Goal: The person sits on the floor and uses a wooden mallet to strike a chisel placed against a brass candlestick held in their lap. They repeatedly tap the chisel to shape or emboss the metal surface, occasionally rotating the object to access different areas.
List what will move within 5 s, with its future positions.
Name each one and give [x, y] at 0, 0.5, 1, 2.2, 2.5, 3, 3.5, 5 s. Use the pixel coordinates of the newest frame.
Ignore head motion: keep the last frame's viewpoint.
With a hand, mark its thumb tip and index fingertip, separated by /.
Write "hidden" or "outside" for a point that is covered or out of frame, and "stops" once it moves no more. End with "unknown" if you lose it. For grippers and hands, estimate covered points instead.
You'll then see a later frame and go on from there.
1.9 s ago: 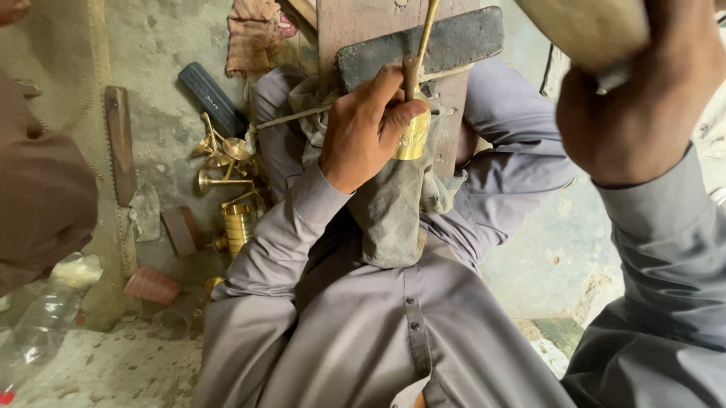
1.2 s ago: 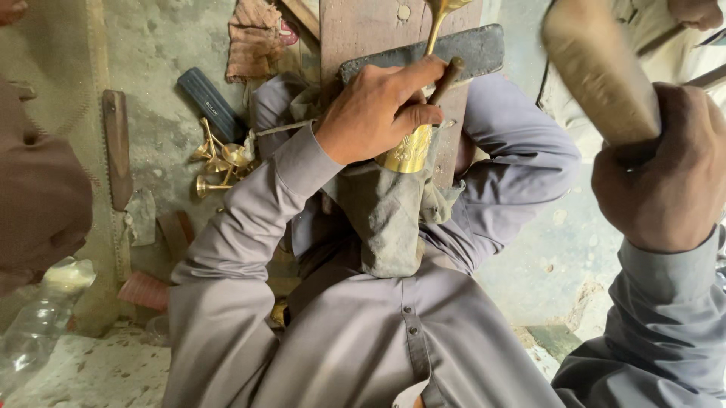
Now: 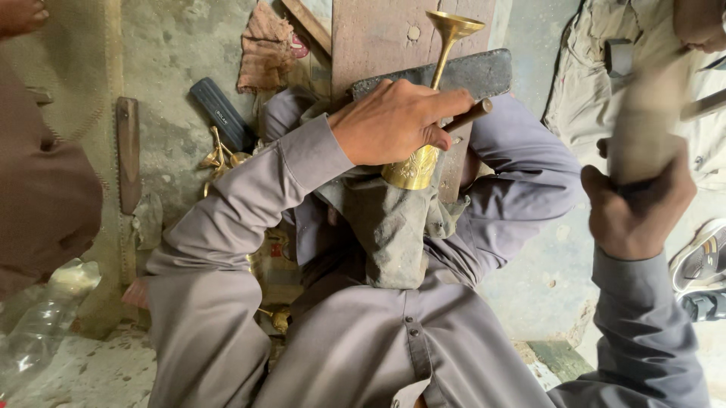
wooden mallet stick: [647, 125] [567, 47] [649, 48] [553, 101] [569, 118] [653, 133] [573, 148] [558, 60]
thin metal chisel: [465, 118] [433, 102] [443, 101] [448, 118] [457, 129] [489, 140] [430, 90] [444, 91]
left hand: [454, 144]/[463, 107] [442, 134]/[433, 99] [447, 133]/[435, 100] [454, 141]/[448, 107] [460, 149]/[467, 120] [465, 149]/[488, 131] [446, 115]/[443, 94] [445, 133]/[447, 82]
right hand: [600, 173]/[627, 142] [602, 84]/[605, 73] [583, 96]/[601, 61] [624, 117]/[620, 100] [626, 141]/[628, 117] [596, 161]/[609, 150] [600, 187]/[611, 153] [618, 101]/[613, 64]

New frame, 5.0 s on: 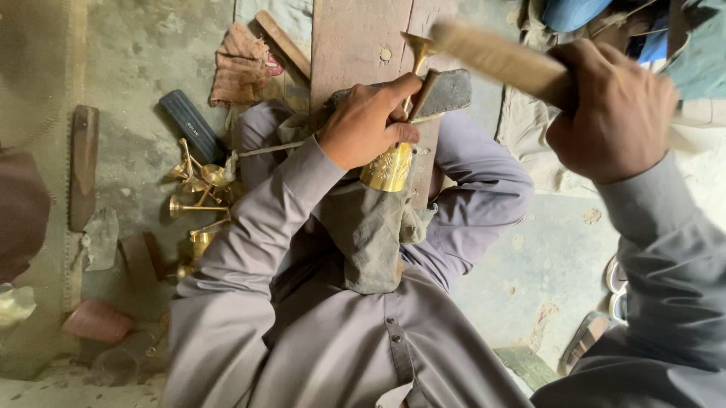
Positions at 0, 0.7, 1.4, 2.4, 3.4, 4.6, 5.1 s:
wooden mallet stick: [516, 66] [577, 119] [696, 69] [452, 234] [462, 244] [456, 230] [456, 229]
thin metal chisel: [421, 97] [421, 115] [364, 92] [331, 119] [274, 189] [386, 196] [385, 238]
left hand: [424, 135]/[423, 89] [412, 141]/[419, 110] [386, 125]/[363, 112] [369, 134]/[341, 127] [296, 187]/[283, 180] [369, 205]/[351, 188] [419, 237]/[419, 226]
right hand: [570, 98]/[562, 66] [550, 147]/[550, 103] [472, 45]/[482, 12] [421, 254]/[443, 240] [427, 255]/[443, 244] [425, 251]/[439, 242] [426, 248]/[441, 240]

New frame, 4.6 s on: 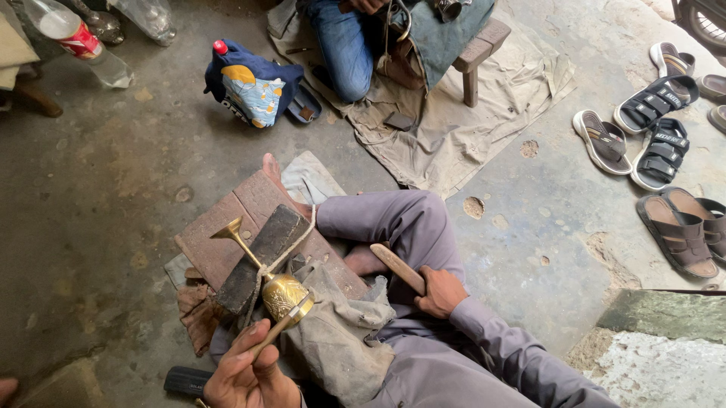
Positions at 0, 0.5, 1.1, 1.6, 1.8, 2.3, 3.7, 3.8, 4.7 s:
wooden mallet stick: [403, 271] [402, 271] [401, 271] [399, 272] [422, 307] hidden hidden [424, 338] [415, 261]
thin metal chisel: [278, 328] [302, 353] [259, 354] [228, 354] [226, 361] [233, 345] [221, 367] [221, 370] [229, 291]
left hand: [270, 345]/[246, 349] [327, 328]/[321, 321] [334, 327]/[331, 334] [220, 395]/[219, 377] [229, 381]/[210, 368] [235, 372]/[221, 360] [241, 361]/[220, 359] [244, 361]/[222, 359] [252, 289]/[234, 291]
right hand: [418, 297]/[424, 280] [417, 295]/[424, 277] [416, 294]/[421, 273] [413, 298]/[420, 275] [393, 290]/[396, 271] [265, 316]/[283, 255] [296, 311]/[292, 257] [322, 291]/[318, 249] [431, 279]/[424, 237]

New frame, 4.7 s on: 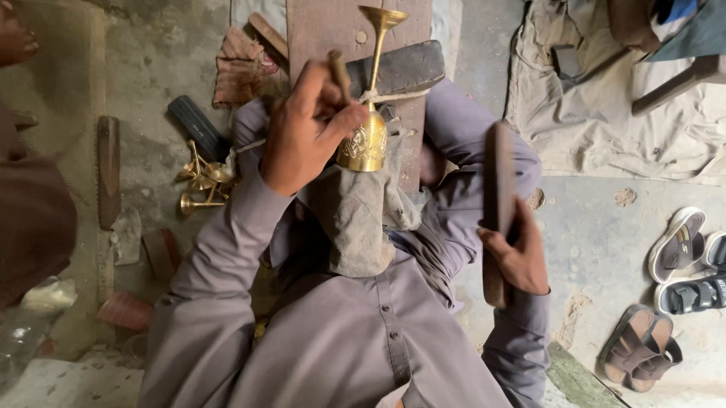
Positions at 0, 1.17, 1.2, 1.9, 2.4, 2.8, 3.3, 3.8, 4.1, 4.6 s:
wooden mallet stick: [498, 210] [527, 96] [518, 91] [543, 104] [532, 133] [491, 182] [566, 273] [566, 273] [566, 273] [430, 234]
thin metal chisel: [341, 82] [432, 89] [433, 86] [404, 88] stops
left hand: [365, 101]/[346, 86] [413, 115]/[415, 89] [413, 114]/[416, 89] [393, 116]/[395, 87] stops
right hand: [483, 233]/[507, 195] [495, 156]/[509, 120] [496, 158]/[506, 119] [485, 151]/[508, 112] [486, 171]/[500, 134] [455, 217]/[474, 193] [498, 195]/[508, 185] outside outside [438, 217]/[452, 204]

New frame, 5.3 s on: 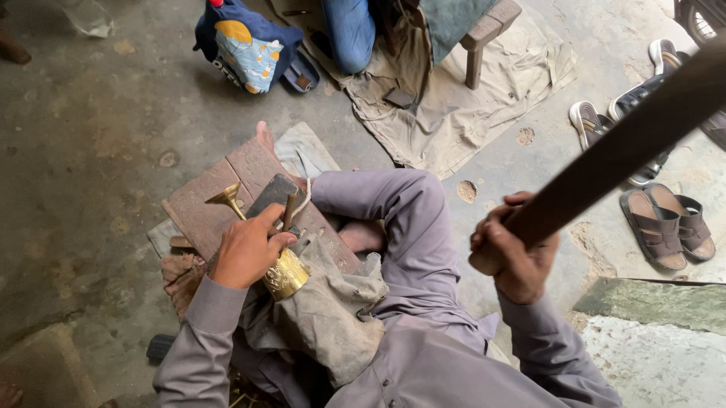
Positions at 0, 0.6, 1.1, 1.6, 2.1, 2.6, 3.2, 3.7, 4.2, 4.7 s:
wooden mallet stick: [613, 153] [491, 175] [375, 253] [399, 226] [399, 221] [399, 219] [419, 195] [398, 185] [395, 183] [393, 190]
thin metal chisel: [288, 213] [189, 190] [251, 205] [252, 206] [235, 217] [221, 234] [226, 224] [285, 208] [317, 201] [324, 209]
left hand: [295, 235]/[281, 211] [214, 190]/[191, 182] [271, 205]/[256, 198] [274, 207]/[257, 200] [253, 217]/[228, 203] [226, 247]/[187, 249] [245, 222]/[232, 211] [302, 229]/[279, 204] [319, 229]/[312, 201] [315, 231]/[315, 211]
right hand: [492, 228]/[507, 197] [450, 237]/[464, 219] [399, 295]/[405, 270] [414, 265]/[427, 247] [414, 257]/[417, 239] [413, 254]/[416, 235] [421, 232]/[430, 232] [418, 229]/[416, 208] [414, 222]/[409, 194] [407, 220]/[402, 194]

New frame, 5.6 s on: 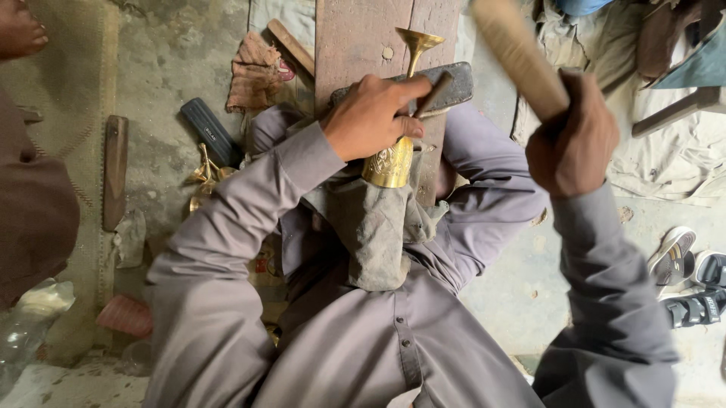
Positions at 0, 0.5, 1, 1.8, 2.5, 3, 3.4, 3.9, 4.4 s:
wooden mallet stick: [531, 70] [538, 22] [489, 55] [505, 60] [530, 98] [471, 40] [392, 19] [537, 61] [559, 88]
thin metal chisel: [430, 96] [406, 90] [395, 98] [407, 92] [440, 104] [388, 81] [378, 89] [437, 95] [451, 95]
left hand: [427, 131]/[429, 98] [422, 122]/[407, 88] [413, 114]/[397, 89] [422, 120]/[407, 90] [429, 138]/[436, 101] [404, 108]/[392, 88] [397, 115]/[383, 92] [444, 122]/[439, 77] [452, 125]/[461, 72]
right hand: [563, 115]/[556, 83] [599, 53]/[576, 2] [579, 63]/[561, 39] [581, 82]/[565, 50] [583, 128]/[572, 105] [453, 77]/[481, 30] [441, 51]/[445, 10] [515, 90]/[556, 57] [563, 134]/[578, 85]

